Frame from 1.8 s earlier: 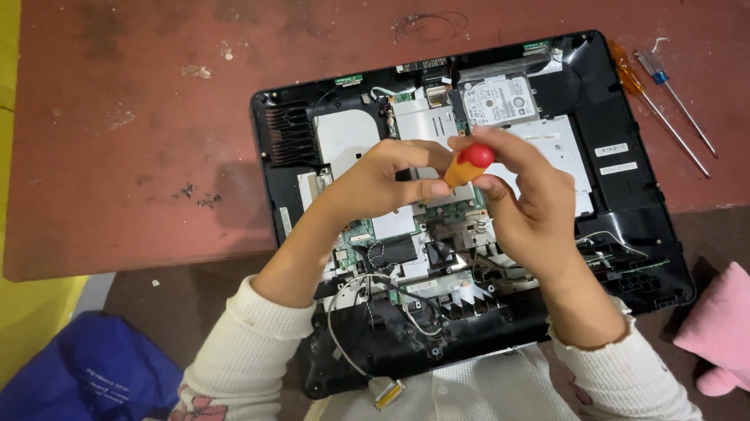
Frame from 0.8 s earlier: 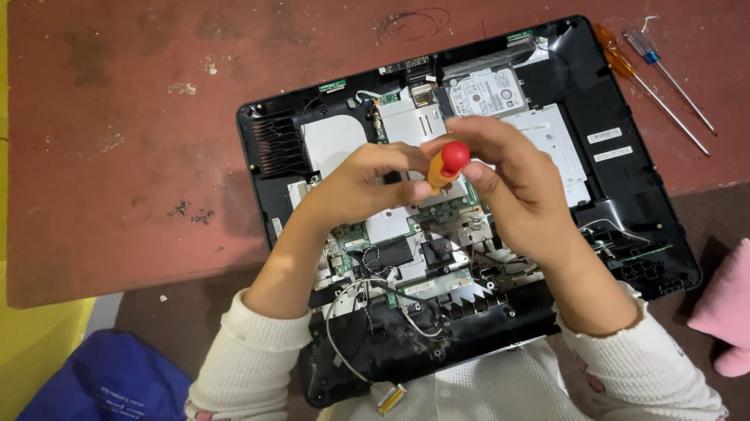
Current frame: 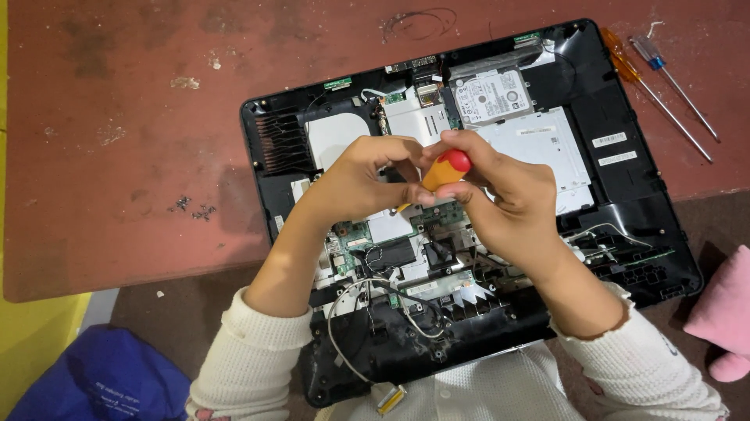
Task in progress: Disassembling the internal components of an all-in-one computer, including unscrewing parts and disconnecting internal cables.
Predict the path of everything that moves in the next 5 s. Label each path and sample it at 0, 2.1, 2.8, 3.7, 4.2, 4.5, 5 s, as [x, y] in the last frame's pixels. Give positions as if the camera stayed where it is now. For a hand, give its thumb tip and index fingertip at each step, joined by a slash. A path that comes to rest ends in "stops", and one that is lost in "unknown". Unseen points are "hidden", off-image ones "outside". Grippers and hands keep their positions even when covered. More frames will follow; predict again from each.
orange screwdriver with red cap: [438, 175] [416, 167] [417, 126] [403, 127] [366, 117] [379, 131] [403, 134]
right hand: [436, 189]/[444, 136] [433, 173]/[434, 113] [438, 137]/[446, 91] [427, 148]/[425, 103] [408, 125]/[368, 102] [398, 151]/[377, 122] [411, 144]/[374, 113]

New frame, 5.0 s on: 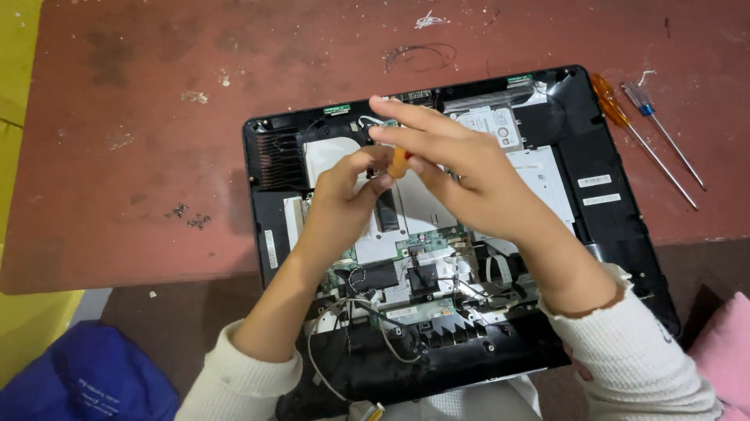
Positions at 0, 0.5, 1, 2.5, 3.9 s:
orange screwdriver with red cap: [398, 164] [401, 160] [394, 168] [602, 132] [626, 221]
silver metal motherboard shield: [387, 201] [387, 201] [387, 201] [387, 201] [371, 192]
left hand: [385, 181]/[389, 160] [387, 189]/[395, 179] [399, 191]/[386, 175] [419, 235]/[401, 192] [308, 165]/[281, 142]
right hand: [408, 171]/[374, 140] [402, 168]/[378, 125] [403, 180]/[376, 146] [627, 153]/[650, 130] [381, 236]/[380, 188]

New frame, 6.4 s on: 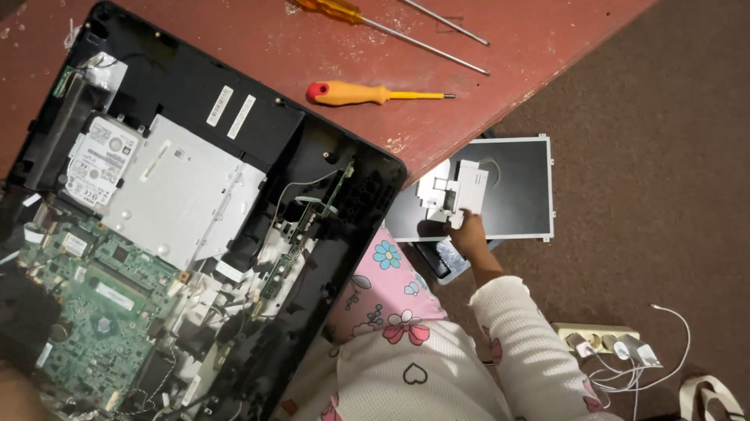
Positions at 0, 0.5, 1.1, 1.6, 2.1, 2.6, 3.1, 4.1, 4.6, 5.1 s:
orange screwdriver with red cap: [369, 94] [369, 94] [369, 94] outside [115, 156] [137, 161] [151, 157] [112, 150] [104, 147] [113, 143]
silver coin cell battery: hidden hidden hidden [70, 378] [70, 378] [59, 378] [47, 378] [61, 363] stops
right hand: [444, 227]/[460, 210] [449, 295]/[455, 286] [444, 132]/[437, 119] [283, 73]/[277, 59] [18, 278]/[14, 264] [34, 269]/[31, 263] [46, 267]/[47, 264] [42, 267]/[32, 259] [41, 263]/[33, 256] [55, 256]/[42, 249]

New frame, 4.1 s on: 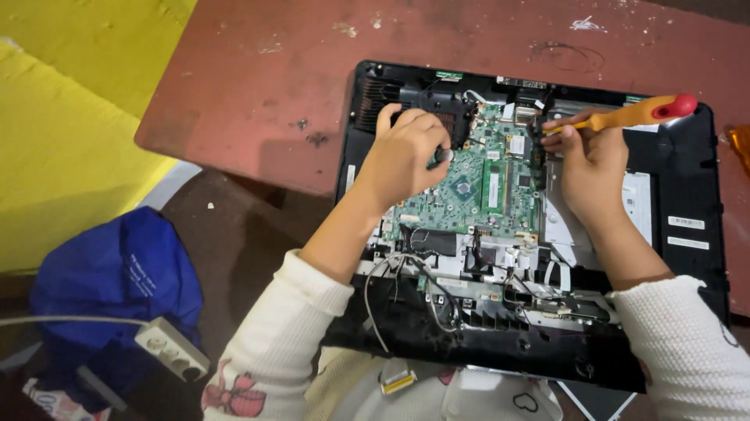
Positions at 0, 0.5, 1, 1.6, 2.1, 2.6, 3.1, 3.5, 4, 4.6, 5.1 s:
orange screwdriver with red cap: [621, 117] [620, 107] [619, 111] [630, 120] [620, 133] [639, 141] [643, 161] [643, 157] [645, 149] [648, 151] [636, 149]
silver coin cell battery: [446, 156] [440, 154] [440, 155] [443, 138] [311, 85] [314, 86] [296, 102] [294, 106] stops
left hand: [444, 162]/[442, 150] [443, 162]/[442, 152] [443, 162]/[443, 149] [438, 146]/[444, 132] [312, 88]/[310, 76] [312, 85]/[306, 74] [293, 99]/[285, 84] [291, 107]/[273, 85] [313, 152]/[308, 128] [397, 159]/[401, 138] [407, 167]/[409, 142]
right hand: [568, 129]/[577, 122] [569, 127]/[578, 121] [567, 130]/[576, 121] [568, 130]/[579, 123] [560, 128]/[563, 123] [563, 128]/[567, 120] [565, 138]/[568, 131] [573, 138]/[578, 130] [568, 133]/[576, 123] [574, 118]/[562, 121] [580, 117]/[567, 121]

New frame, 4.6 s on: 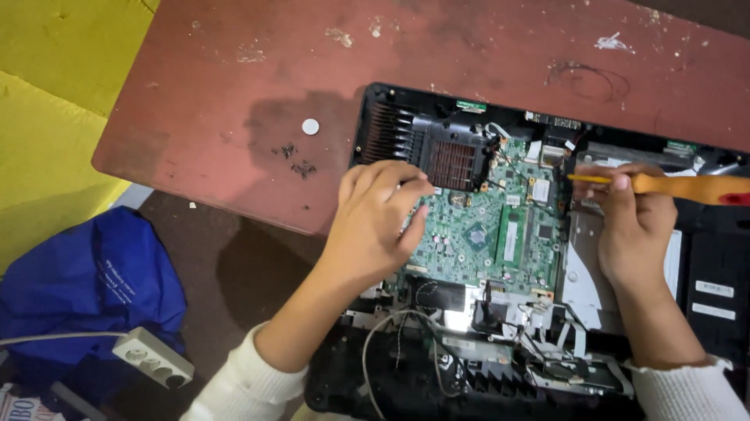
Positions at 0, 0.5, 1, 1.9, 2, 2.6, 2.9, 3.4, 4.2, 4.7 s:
orange screwdriver with red cap: [668, 186] [682, 185] [612, 205] [587, 228] [587, 228] [619, 216] [619, 220] [628, 219] [629, 214] [623, 205]
left hand: [422, 215]/[430, 193] [432, 222]/[437, 196] [513, 204]/[519, 196] [511, 208]/[517, 199] [512, 208]/[516, 199] [501, 271]/[517, 200] [488, 287]/[508, 205] [494, 270]/[510, 208] stops
right hand: [620, 177]/[603, 176] [627, 177]/[610, 177] [552, 227]/[554, 223] [535, 263]/[540, 252] [535, 263]/[539, 254] [561, 221]/[559, 213] [556, 220]/[558, 214] [568, 222]/[569, 211] [568, 217]/[570, 207] [568, 210]/[571, 200]

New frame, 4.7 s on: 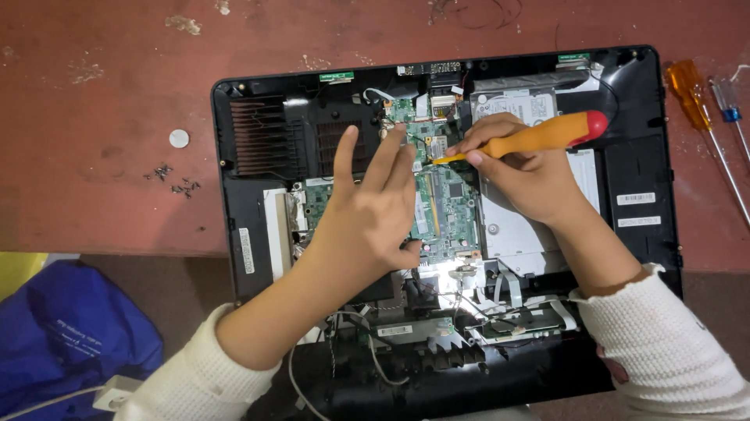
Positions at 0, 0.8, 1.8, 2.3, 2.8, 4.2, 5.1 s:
orange screwdriver with red cap: [521, 141] [498, 182] [490, 177] [488, 174] [493, 175] [499, 164] [496, 166]
left hand: [411, 239]/[400, 176] [408, 242]/[402, 175] [409, 244]/[404, 172] [405, 240]/[400, 175] [411, 246]/[398, 182] [414, 248]/[400, 193] [407, 240]/[398, 173]
right hand: [471, 161]/[469, 150] [464, 221]/[459, 217] [462, 217]/[460, 202] [458, 219]/[456, 205] [461, 221]/[461, 215] [464, 206]/[462, 202] [460, 209]/[459, 203]

